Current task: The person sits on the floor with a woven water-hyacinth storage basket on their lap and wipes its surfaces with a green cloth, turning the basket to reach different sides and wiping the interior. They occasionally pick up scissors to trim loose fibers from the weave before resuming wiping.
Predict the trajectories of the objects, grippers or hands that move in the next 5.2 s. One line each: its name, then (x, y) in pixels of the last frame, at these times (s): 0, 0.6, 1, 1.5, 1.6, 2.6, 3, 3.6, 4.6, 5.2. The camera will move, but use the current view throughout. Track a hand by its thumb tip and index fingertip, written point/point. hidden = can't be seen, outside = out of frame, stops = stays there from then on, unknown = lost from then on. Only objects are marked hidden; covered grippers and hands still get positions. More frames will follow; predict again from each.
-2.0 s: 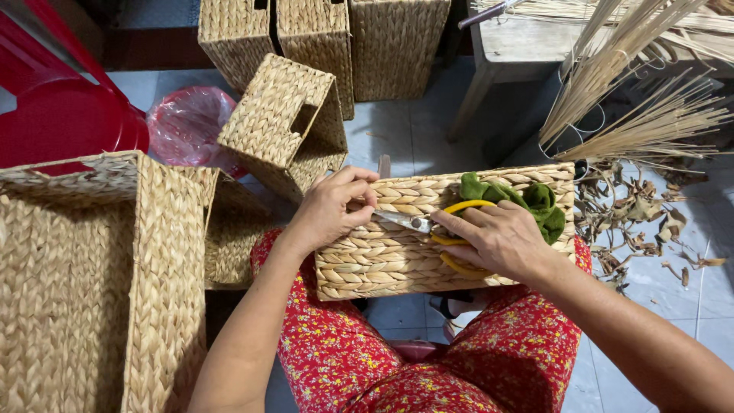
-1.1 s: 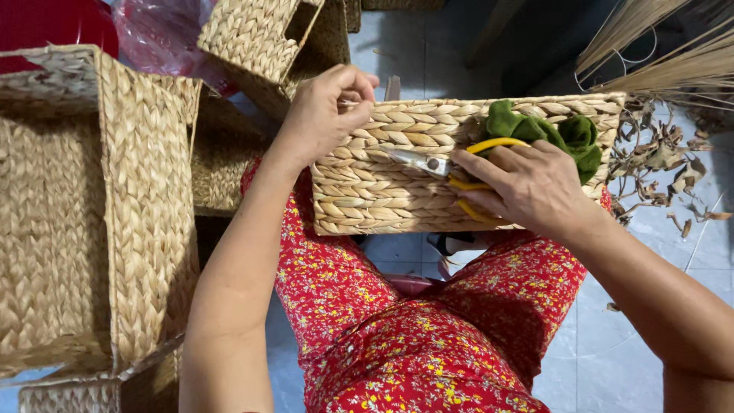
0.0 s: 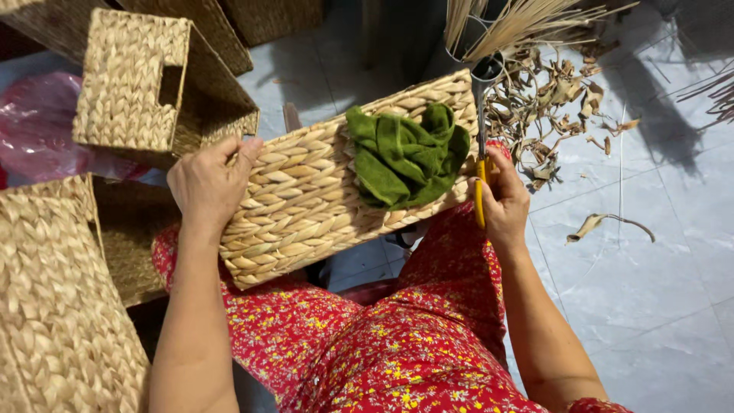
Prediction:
woven rectangular storage basket: (350, 181) (339, 175) (315, 127) (306, 89) (307, 90) (348, 174) (345, 169) (339, 173) (273, 191) (268, 196)
green cloth: (406, 156) (406, 156) (406, 156) (406, 156) (406, 156) (379, 160) (243, 269) (390, 141) hidden hidden
yellow-handled scissors: (482, 166) outside outside outside outside hidden hidden hidden hidden hidden
left hand: (260, 141)/(245, 152) (255, 145)/(242, 156) (245, 119)/(236, 126) (239, 98)/(228, 99) (238, 94)/(230, 98) (172, 168)/(210, 161) (174, 170)/(203, 162) (174, 162)/(204, 154) (177, 129)/(191, 104) unknown
right hand: (478, 180)/(491, 150) (434, 64)/(438, 7) outside outside outside (380, 180)/(368, 143) (248, 294)/(213, 282) (407, 162)/(381, 147) unknown

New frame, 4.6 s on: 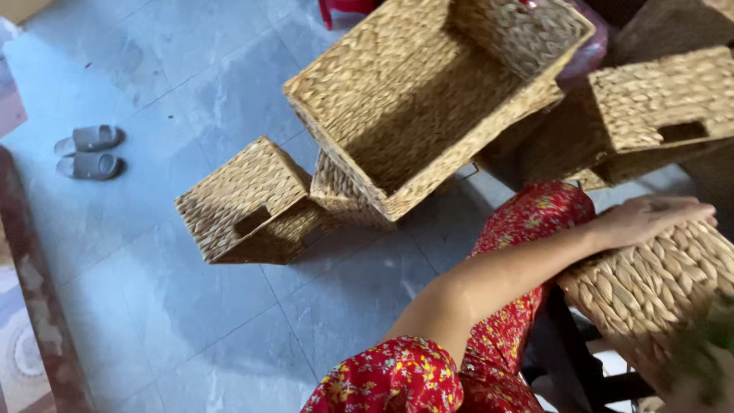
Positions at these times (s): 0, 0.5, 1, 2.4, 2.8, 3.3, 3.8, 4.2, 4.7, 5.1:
woven rectangular storage basket: (659, 298) (653, 295) (646, 291) (696, 354) (654, 295) (644, 294) (656, 304) (662, 321) (666, 326) (692, 345)
green cloth: hidden hidden hidden (581, 310) outside (583, 288) (689, 374) (591, 275) (729, 394) (558, 277)

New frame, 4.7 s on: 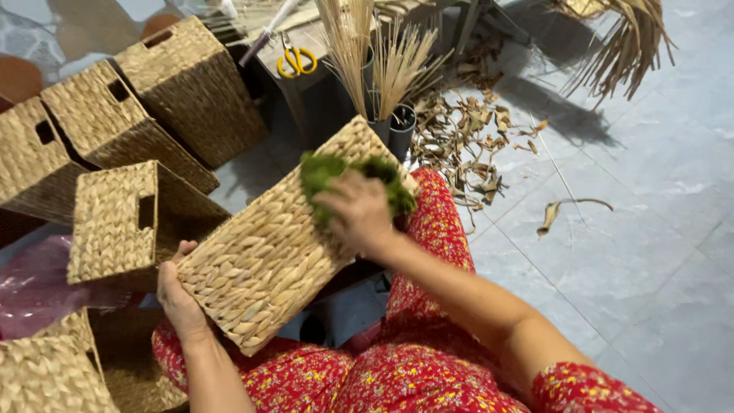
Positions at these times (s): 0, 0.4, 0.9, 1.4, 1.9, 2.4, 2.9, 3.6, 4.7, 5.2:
woven rectangular storage basket: (292, 235) (302, 223) (289, 232) (311, 238) (318, 237) (375, 195) (354, 251) (337, 242) stops
green cloth: (350, 186) (272, 297) (373, 177) (380, 200) (452, 217) (496, 146) (449, 178) (325, 267) (296, 287) (370, 243)
left hand: (165, 265)/(186, 246) (164, 267)/(188, 250) (168, 263)/(188, 251) (301, 155)/(299, 143) (384, 143)/(380, 145) (222, 169)/(245, 200) (226, 245)/(236, 249) (212, 242)/(225, 261) (199, 249)/(219, 271) (212, 248)/(226, 267)
right hand: (332, 219)/(318, 200) (275, 355)/(250, 346) (376, 196)/(369, 173) (380, 227)/(381, 201) (491, 197)/(478, 183) (506, 155)/(486, 140) (445, 187)/(432, 181) (321, 332)/(285, 301) (277, 339)/(247, 332) (361, 269)/(355, 267)

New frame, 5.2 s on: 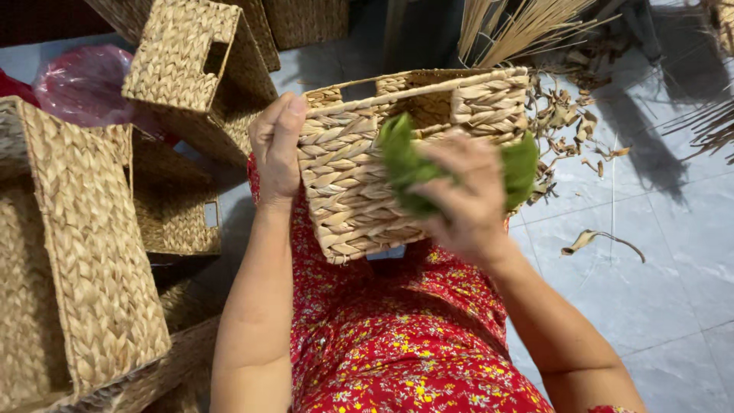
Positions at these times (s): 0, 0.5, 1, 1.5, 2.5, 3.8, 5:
woven rectangular storage basket: (411, 161) (409, 155) (410, 155) (415, 155) (418, 154) (409, 154) (390, 154)
green cloth: (447, 170) (426, 205) (449, 202) (445, 159) (449, 123) (418, 187) (476, 175)
left hand: (296, 104)/(297, 132) (292, 103)/(292, 131) (290, 97)/(300, 125) (300, 95)/(300, 123) (301, 94)/(297, 124) (284, 105)/(292, 106) (334, 149)/(304, 105)
right hand: (425, 192)/(422, 186) (398, 237)/(392, 233) (377, 231)/(383, 206) (446, 148)/(432, 157) (483, 125)/(484, 106) (386, 215)/(388, 203) (455, 184)/(502, 137)

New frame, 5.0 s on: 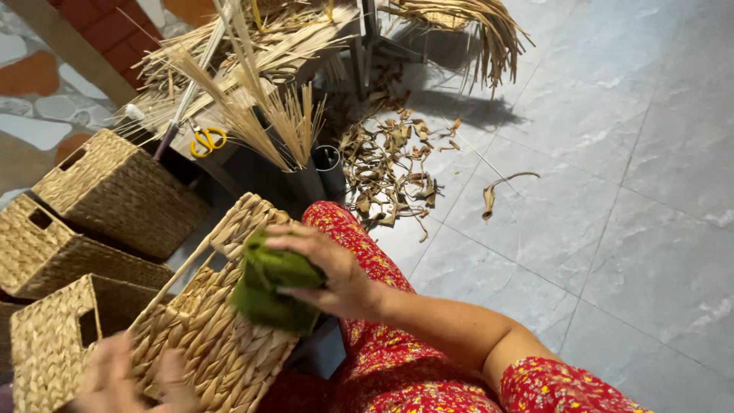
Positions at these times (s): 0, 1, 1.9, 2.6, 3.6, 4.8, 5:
woven rectangular storage basket: (218, 315) (233, 305) (244, 303) (256, 285) (174, 337) (246, 260) (246, 259)
green cloth: (278, 283) (270, 290) (289, 284) (252, 355) (354, 215) (231, 227) (166, 321)
left hand: (182, 344)/(136, 332) (119, 350)/(132, 347) (129, 341)/(139, 334) (129, 342)/(136, 331) (169, 218)/(180, 238) (118, 292)/(141, 302) (119, 295)/(141, 307)
right hand: (276, 298)/(265, 251) (266, 314)/(255, 301) (281, 327)/(263, 313) (260, 408)/(237, 400) (353, 201)/(345, 188) (238, 248)/(221, 221) (176, 370)/(120, 360)

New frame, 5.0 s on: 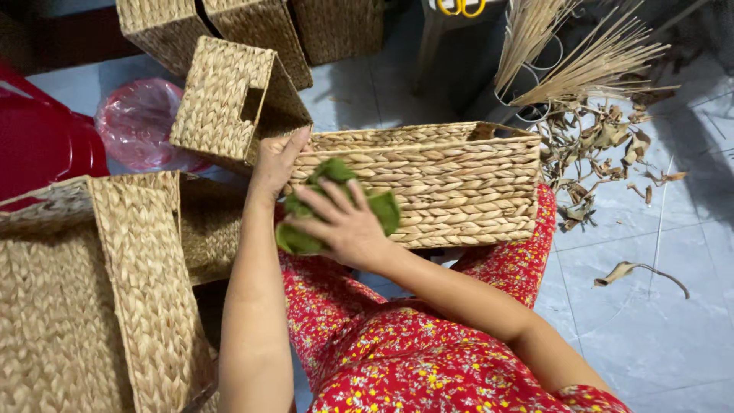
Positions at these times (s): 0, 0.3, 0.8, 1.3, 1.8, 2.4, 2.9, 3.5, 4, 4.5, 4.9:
green cloth: (335, 209) (412, 184) (376, 182) (443, 169) (372, 197) (493, 188) (341, 209) (494, 192) (344, 196) (495, 158) (371, 173)
left hand: (303, 135)/(308, 155) (304, 134)/(307, 155) (308, 131)/(310, 148) (308, 127)/(302, 150) (308, 123)/(307, 140) (310, 123)/(309, 143) (303, 123)/(303, 141) (306, 124)/(307, 143) (298, 123)/(302, 140) (304, 123)/(306, 142) (301, 123)/(306, 135)
right hand: (316, 252)/(291, 218) (399, 196)/(394, 182) (366, 209)/(354, 181) (432, 187)/(432, 166) (353, 220)/(348, 205) (477, 205)/(482, 196) (325, 247)/(303, 234) (483, 212)/(477, 189) (328, 239)/(302, 216) (502, 180)/(509, 151) (354, 206)/(345, 187)

